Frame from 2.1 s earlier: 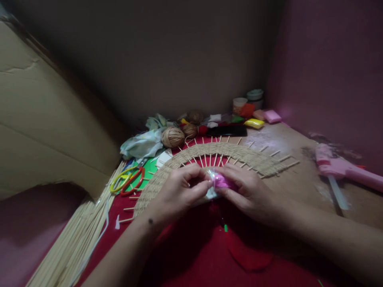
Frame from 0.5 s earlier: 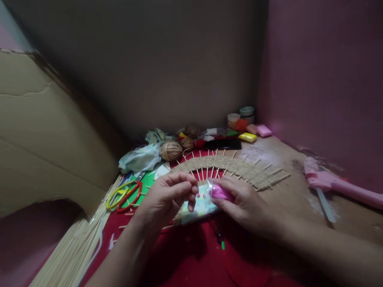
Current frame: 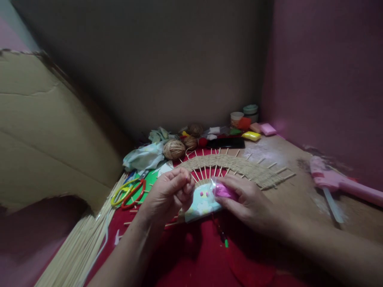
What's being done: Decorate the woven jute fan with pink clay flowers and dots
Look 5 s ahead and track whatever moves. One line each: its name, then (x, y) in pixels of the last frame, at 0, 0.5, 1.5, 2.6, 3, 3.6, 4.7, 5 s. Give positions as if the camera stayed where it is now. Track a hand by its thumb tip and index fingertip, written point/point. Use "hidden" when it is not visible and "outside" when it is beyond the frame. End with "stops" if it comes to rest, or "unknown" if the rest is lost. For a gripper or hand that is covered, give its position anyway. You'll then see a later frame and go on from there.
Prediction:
left hand: (189, 175)/(188, 184) (192, 175)/(196, 181) (215, 195)/(220, 197) (201, 181)/(204, 180) (189, 171)/(192, 184) (187, 174)/(188, 184) (201, 187)/(202, 196) (202, 198)/(204, 199)

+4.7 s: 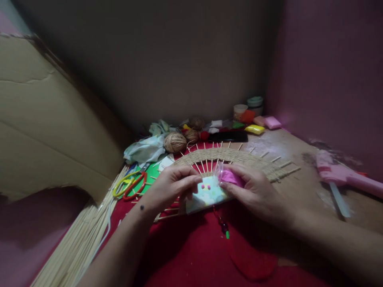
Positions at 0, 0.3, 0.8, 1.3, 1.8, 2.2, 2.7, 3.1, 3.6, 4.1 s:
pink clay packet: (229, 178) (228, 178) (228, 180) (226, 183) (225, 189) (224, 191) (226, 184) stops
left hand: (203, 179)/(203, 188) (203, 190)/(206, 191) (199, 192)/(200, 192) (205, 181)/(206, 181) (218, 188)/(222, 185) (218, 190)/(220, 193) (192, 168)/(190, 171) (198, 171)/(196, 175) (191, 161)/(192, 167) (194, 165)/(198, 163)
right hand: (223, 181)/(216, 173) (223, 182)/(218, 178) (222, 182)/(216, 180) (221, 186)/(213, 177) (221, 194)/(204, 181) (219, 194)/(206, 188) (220, 184)/(218, 188) (220, 187)/(216, 188) (220, 188)/(214, 185) (219, 186)/(214, 186)

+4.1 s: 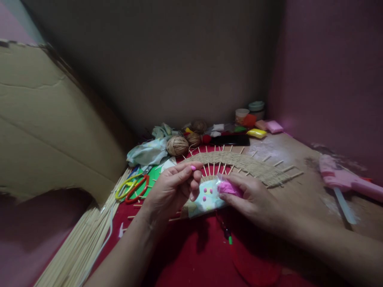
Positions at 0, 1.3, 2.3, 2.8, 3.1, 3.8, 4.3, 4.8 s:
small pink clay ball: (193, 168) (197, 173) (198, 177) hidden hidden hidden hidden hidden
left hand: (197, 169)/(200, 166) (199, 172)/(201, 173) (203, 180)/(202, 171) (209, 183)/(213, 181) (214, 192)/(211, 194) (211, 190)/(213, 189) (217, 189)/(219, 186) (220, 193)/(219, 197)
right hand: (222, 190)/(216, 190) (223, 189)/(217, 185) (223, 187)/(220, 187) (225, 187)/(220, 182) (226, 186)/(222, 187) (224, 188)/(220, 187) (222, 193)/(214, 186) (222, 197)/(209, 189)

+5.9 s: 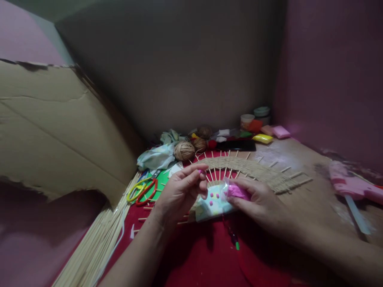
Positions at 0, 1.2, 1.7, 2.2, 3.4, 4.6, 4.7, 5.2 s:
left hand: (203, 173)/(205, 165) (205, 178)/(212, 178) (206, 186)/(203, 195) (215, 188)/(214, 195) (214, 197)/(220, 195) (213, 201)/(215, 197) (213, 202)/(215, 198) (225, 198)/(222, 199)

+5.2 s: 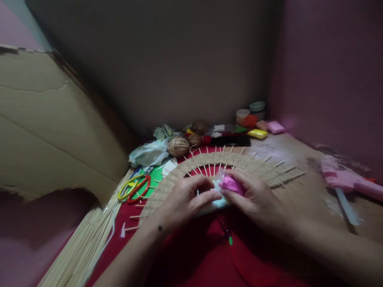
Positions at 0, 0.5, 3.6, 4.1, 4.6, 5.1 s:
pink clay packet: (231, 185) (229, 184) hidden hidden hidden (266, 214)
small yellow clay packet: (189, 132) (189, 132) (189, 132) (187, 121) (184, 107) (203, 160)
left hand: (219, 195)/(216, 196) (216, 193)/(209, 204) (192, 181)/(198, 183) (200, 191)/(200, 190) (191, 179)/(196, 181) (186, 162)/(189, 163)
right hand: (226, 188)/(218, 181) (228, 193)/(217, 175) (185, 118)/(187, 117) (180, 133)/(182, 131) (180, 107)/(183, 107) (199, 168)/(197, 160)

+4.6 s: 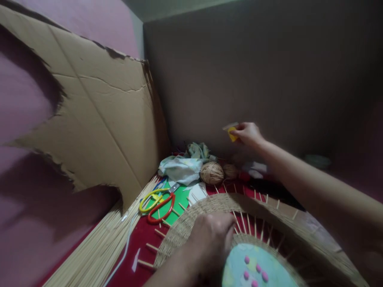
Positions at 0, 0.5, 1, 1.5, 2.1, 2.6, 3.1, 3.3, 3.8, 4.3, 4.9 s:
small yellow clay packet: (232, 133) (272, 228) (301, 265) (305, 272) (295, 253) (299, 258) (294, 263) (293, 265) (291, 272) (311, 241) (325, 260)
left hand: (231, 228)/(236, 234) (254, 222)/(250, 220) (285, 263)/(279, 271) (290, 276)/(277, 277) (290, 276)/outside (281, 270)/outside (259, 254)/(269, 272) (257, 250)/(267, 268) (253, 251)/(259, 258) (250, 222)/(245, 233) (211, 210)/(209, 209)
right hand: (229, 133)/(231, 133) (268, 238)/(267, 225) (298, 278)/(285, 255) (298, 279)/(286, 268) outside (304, 282)/outside outside (287, 284)/(283, 247) (291, 278)/(266, 242) (306, 240)/(309, 245) (293, 265)/(272, 256)

